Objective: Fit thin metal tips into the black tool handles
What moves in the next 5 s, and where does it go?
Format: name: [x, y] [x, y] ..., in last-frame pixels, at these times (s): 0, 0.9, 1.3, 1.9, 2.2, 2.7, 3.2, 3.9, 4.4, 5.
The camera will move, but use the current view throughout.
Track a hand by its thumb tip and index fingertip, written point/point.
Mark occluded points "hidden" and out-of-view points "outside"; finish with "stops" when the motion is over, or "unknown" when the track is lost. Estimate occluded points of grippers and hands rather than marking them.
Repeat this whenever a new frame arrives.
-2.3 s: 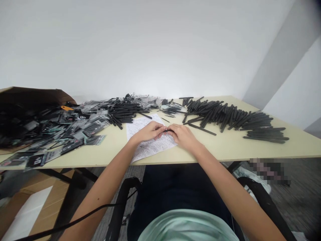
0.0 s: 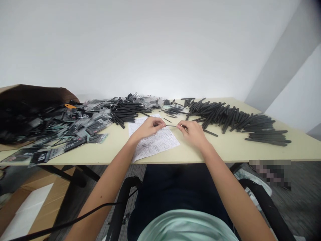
black pen-shaped tool handle: [170, 126] [152, 121] [151, 119] [150, 118] [151, 118] [155, 120] [156, 119] [155, 119] [159, 125] [161, 127]
left hand: [167, 126]/[166, 129] [154, 119]/[154, 123] [153, 119]/[153, 123] [154, 117]/[153, 121] [156, 116]/[155, 120] [165, 121]/[162, 120] [164, 119]/[163, 118] [164, 119]/[163, 119] [167, 129]/[167, 126] [169, 131]/[168, 129]
right hand: [179, 127]/[178, 129] [182, 120]/[182, 122] [177, 120]/[180, 122] [175, 124]/[176, 125] [179, 124]/[178, 123] [185, 123]/[181, 123] [183, 125]/[179, 125] [185, 124]/[180, 124] [186, 124]/[181, 125] [178, 130]/[175, 134]

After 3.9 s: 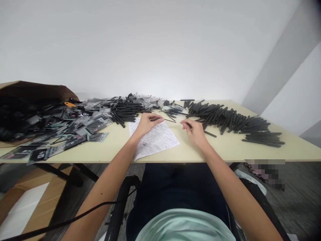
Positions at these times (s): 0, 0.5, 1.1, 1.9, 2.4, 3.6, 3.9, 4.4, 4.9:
black pen-shaped tool handle: [156, 119] [159, 125] [161, 127] [161, 123] [169, 128] [167, 128] [167, 128] [168, 125] [168, 123]
left hand: [165, 119]/[163, 119] [167, 129]/[167, 126] [170, 131]/[169, 129] [168, 126]/[167, 126] [169, 132]/[170, 128] [171, 133]/[168, 128] [171, 131]/[168, 128] [169, 127]/[164, 123] [167, 124]/[162, 120]
right hand: [185, 124]/[180, 124] [186, 124]/[181, 125] [178, 130]/[176, 133] [180, 126]/[175, 125] [176, 132]/[172, 128] [175, 131]/[174, 134] [175, 129]/[174, 133] [180, 122]/[180, 135] [180, 122]/[186, 134]

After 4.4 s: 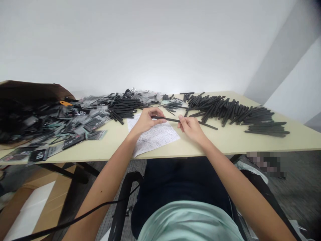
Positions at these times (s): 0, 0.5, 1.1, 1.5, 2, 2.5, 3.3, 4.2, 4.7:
right hand: [180, 116]/[180, 129] [179, 116]/[185, 128] [180, 117]/[180, 121] [181, 117]/[180, 117] [180, 115]/[187, 129] [180, 120]/[179, 123] [182, 114]/[181, 126] [182, 114]/[182, 129] [179, 116]/[180, 127]

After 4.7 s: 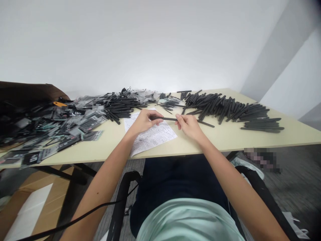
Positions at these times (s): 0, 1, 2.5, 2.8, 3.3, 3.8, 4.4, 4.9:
black pen-shaped tool handle: [167, 118] [167, 119] [185, 112] [223, 99] [231, 109] hidden hidden hidden
black pen-shaped tool handle: hidden hidden hidden [139, 105] [154, 108] [163, 117] [159, 118] [167, 120]
right hand: [176, 115]/[177, 126] [176, 115]/[181, 134] [183, 116]/[181, 118] [223, 106]/[223, 107] [230, 109]/[233, 112] [200, 110]/[200, 109] [163, 121]/[162, 119] [169, 121]/[169, 121]

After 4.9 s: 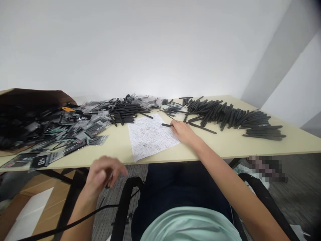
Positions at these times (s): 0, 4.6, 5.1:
black pen-shaped tool handle: [171, 126] hidden [186, 141]

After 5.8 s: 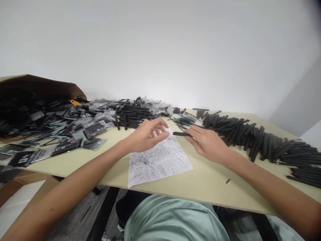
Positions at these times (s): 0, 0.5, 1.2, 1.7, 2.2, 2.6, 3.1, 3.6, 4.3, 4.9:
black pen-shaped tool handle: [185, 135] [172, 144] [174, 145] [176, 138] [173, 140] [174, 142] stops
left hand: [166, 134]/[165, 130] [171, 145]/[170, 143] [176, 147]/[172, 144] [170, 138]/[174, 136] [171, 143]/[174, 141] [174, 146]/[173, 144] [175, 143]/[172, 145] [176, 143]/[173, 143] [176, 144]/[170, 150] [175, 144]/[172, 147]
right hand: [188, 138]/[185, 137] [176, 146]/[174, 146] [178, 147]/[175, 142] [182, 141]/[180, 142] [180, 143]/[178, 144] [178, 147]/[176, 143] [179, 145]/[179, 146] [180, 144]/[178, 143] [179, 146]/[176, 145] [178, 146]/[177, 147]

